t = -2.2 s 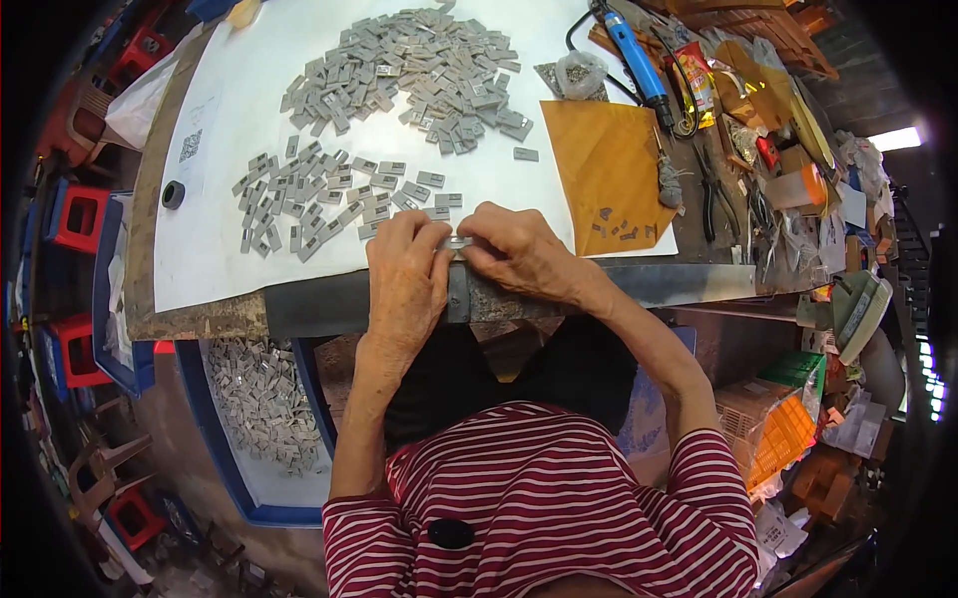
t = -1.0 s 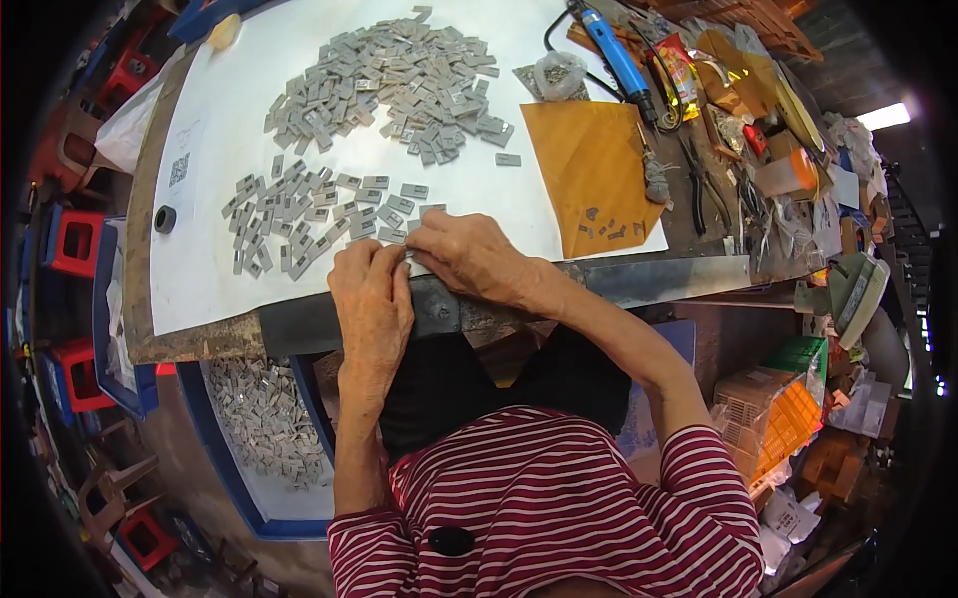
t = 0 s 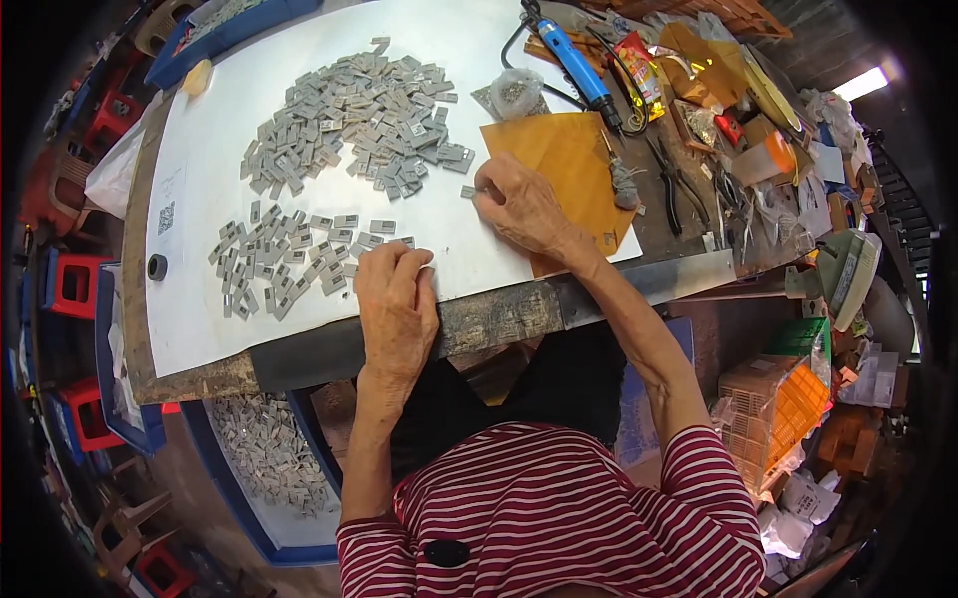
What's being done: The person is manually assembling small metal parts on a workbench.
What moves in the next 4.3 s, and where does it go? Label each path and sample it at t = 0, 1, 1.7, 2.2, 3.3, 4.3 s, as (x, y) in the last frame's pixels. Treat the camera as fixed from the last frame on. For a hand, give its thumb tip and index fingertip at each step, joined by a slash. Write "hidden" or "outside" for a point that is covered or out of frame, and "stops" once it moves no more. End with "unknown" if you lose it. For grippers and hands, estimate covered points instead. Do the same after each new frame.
grey metal plate: (470, 193) (491, 275) (490, 272) (491, 275) (493, 276) (481, 259)
tiny dark metal clip: hidden hidden hidden hidden (553, 246) (508, 243)
left hand: (423, 275)/(424, 258) (468, 274)/(468, 262) (471, 275)/(477, 258) (476, 278)/(481, 260) (477, 279)/(484, 263) (473, 272)/(471, 251)
right hand: (486, 194)/(489, 184) (518, 275)/(522, 266) (565, 228)/(568, 221) (562, 232)/(566, 222) (561, 227)/(566, 222) (516, 240)/(517, 239)

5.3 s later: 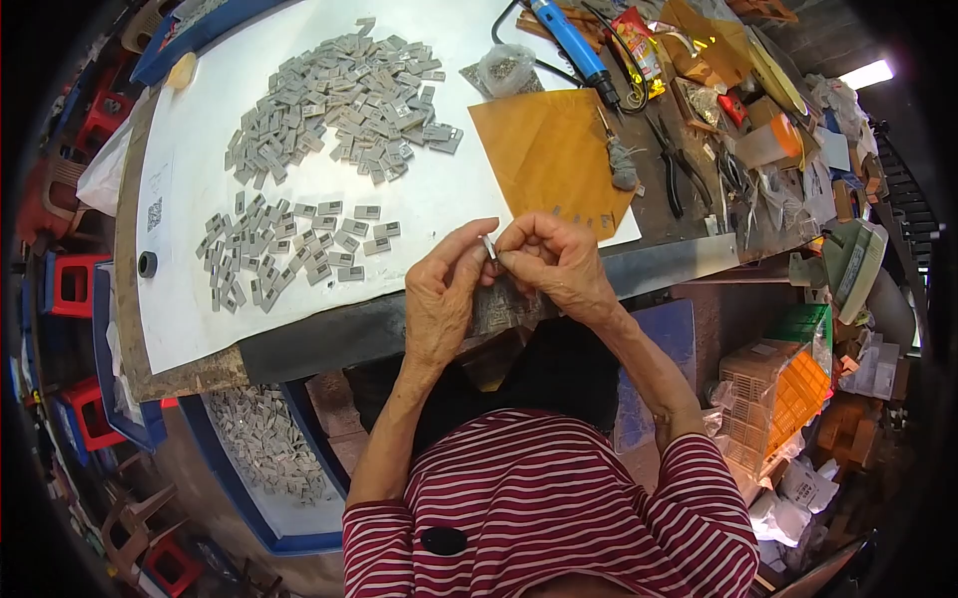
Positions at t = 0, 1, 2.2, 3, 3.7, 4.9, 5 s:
grey metal plate: (489, 248) (497, 265) (486, 262) (435, 262) (400, 255) (372, 268) (376, 266)
left hand: (484, 255)/(491, 225) (484, 262)/(493, 259) (482, 276)/(481, 256) (429, 273)/(427, 251) (341, 285)/(339, 261) stops
right hand: (506, 255)/(506, 251) (508, 260)/(511, 258) (504, 253)/(499, 252) (460, 268)/(455, 253) (424, 261)/(417, 245) (399, 268)/(397, 256) (421, 259)/(418, 249)

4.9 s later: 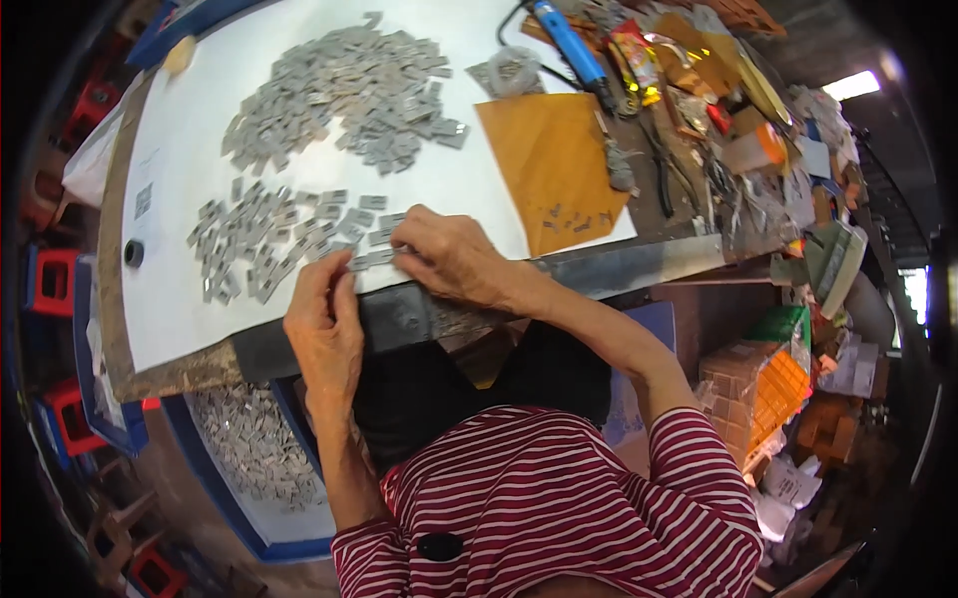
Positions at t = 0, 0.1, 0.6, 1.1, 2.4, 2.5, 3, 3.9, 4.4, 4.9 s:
tiny dark metal clip: hidden hidden hidden (554, 213) (565, 195) (563, 179) (569, 187) (570, 199) (560, 197) (560, 196)
grey metal plate: hidden hidden hidden hidden hidden hidden (457, 139) (486, 175) (498, 179) (498, 179)
left hand: (343, 279)/(343, 258) (347, 276)/(348, 256) (395, 263)/(399, 245) (445, 273)/(453, 249) (532, 356)/(533, 345) (529, 369)/(530, 363) (535, 390)/(544, 379) (465, 179)/(477, 165) (457, 214)/(482, 172) (434, 193)/(464, 159)
right hand: (404, 259)/(403, 247) (428, 250)/(425, 240) (572, 207)/(573, 201) (565, 214)/(567, 205) (567, 196)/(570, 196) (567, 188)/(568, 187) (578, 191)/(572, 190) (579, 201)/(574, 204) (568, 199)/(563, 202) (566, 198)/(563, 201)

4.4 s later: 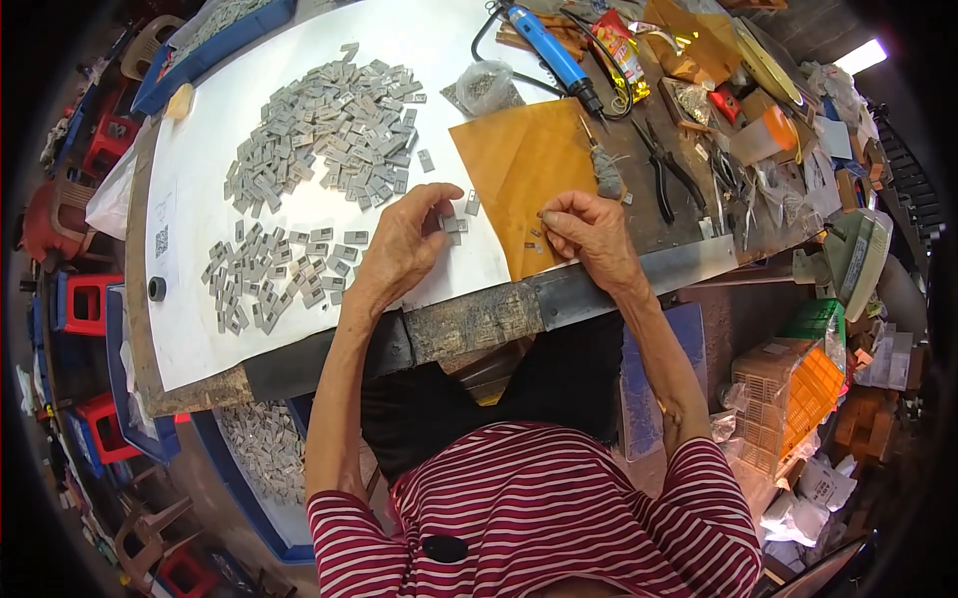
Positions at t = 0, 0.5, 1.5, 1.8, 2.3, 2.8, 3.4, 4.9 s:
grey metal plate: (473, 203) (473, 203) (473, 203) (473, 203) (472, 199) (471, 200) (463, 205) (400, 279)
grey metal plate: (455, 224) (460, 225) (456, 225) (458, 247) hidden hidden hidden (466, 242)
left hand: (438, 240)/(458, 197) (414, 222)/(440, 185) (455, 231)/(445, 214) (452, 246)/(447, 233) (472, 214)/(456, 199) (461, 212)/(451, 203) (451, 216)/(447, 204) (389, 293)/(384, 277)

